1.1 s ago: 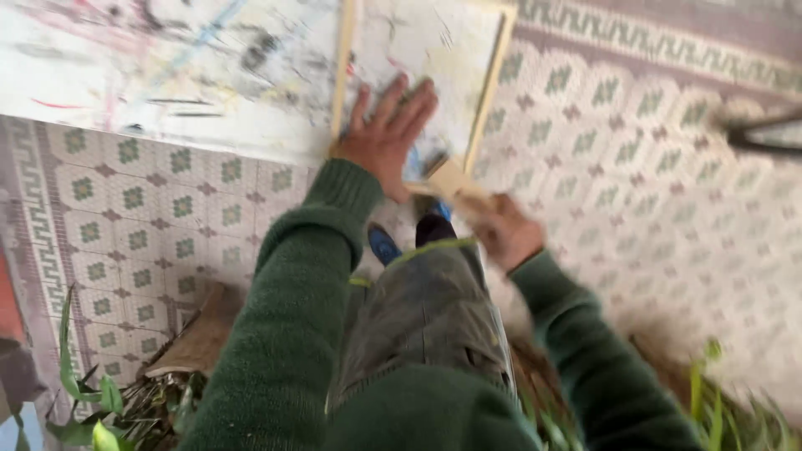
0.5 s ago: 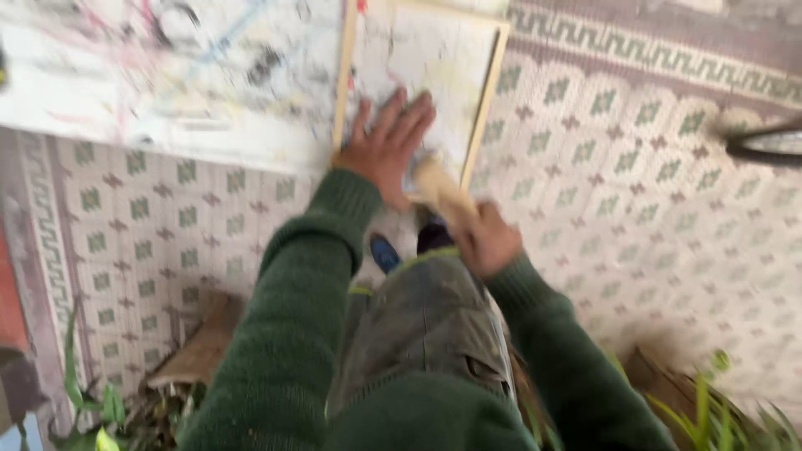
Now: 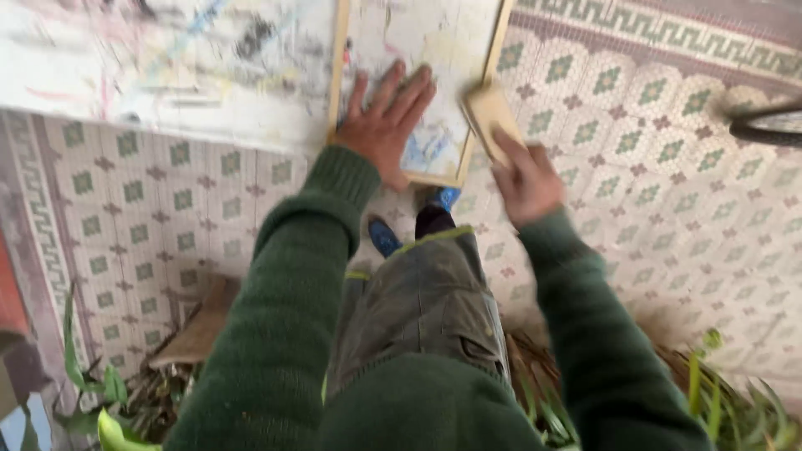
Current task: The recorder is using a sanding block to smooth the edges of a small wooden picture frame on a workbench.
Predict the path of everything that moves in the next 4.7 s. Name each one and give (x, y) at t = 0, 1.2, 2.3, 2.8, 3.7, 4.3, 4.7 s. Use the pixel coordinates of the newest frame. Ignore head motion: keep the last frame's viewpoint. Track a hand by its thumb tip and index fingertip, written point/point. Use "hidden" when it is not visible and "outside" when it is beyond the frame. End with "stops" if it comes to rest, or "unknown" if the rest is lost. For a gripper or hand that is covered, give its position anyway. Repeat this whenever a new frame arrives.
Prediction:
wooden sanding block: (497, 128) (466, 168) (484, 89) (471, 126) (493, 58) (470, 190) (475, 165)
right hand: (487, 182)/(486, 154) (476, 190)/(471, 164) (481, 150)/(498, 126) (470, 166)/(490, 141) (480, 124)/(494, 90) (485, 156)/(487, 123) (491, 119)/(492, 88)

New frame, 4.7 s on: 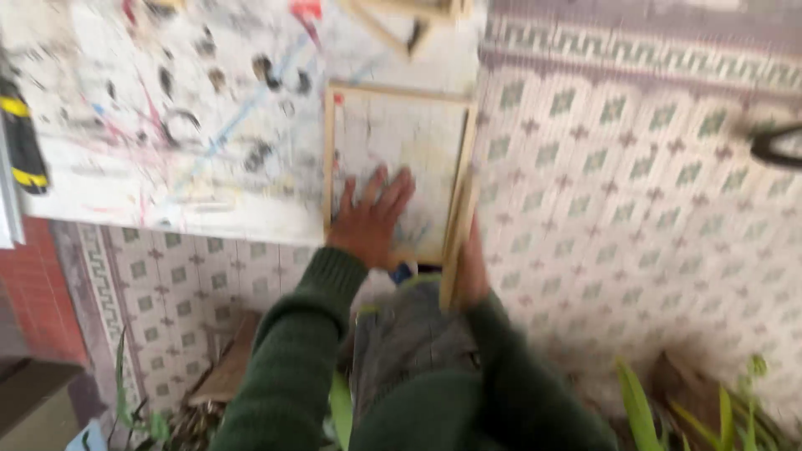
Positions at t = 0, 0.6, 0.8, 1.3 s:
wooden sanding block: (459, 244) (468, 203) (482, 116) (466, 201)
right hand: (470, 208)/(475, 173) (475, 201)/(477, 168) (490, 147)/(490, 121) (477, 173)/(489, 139)

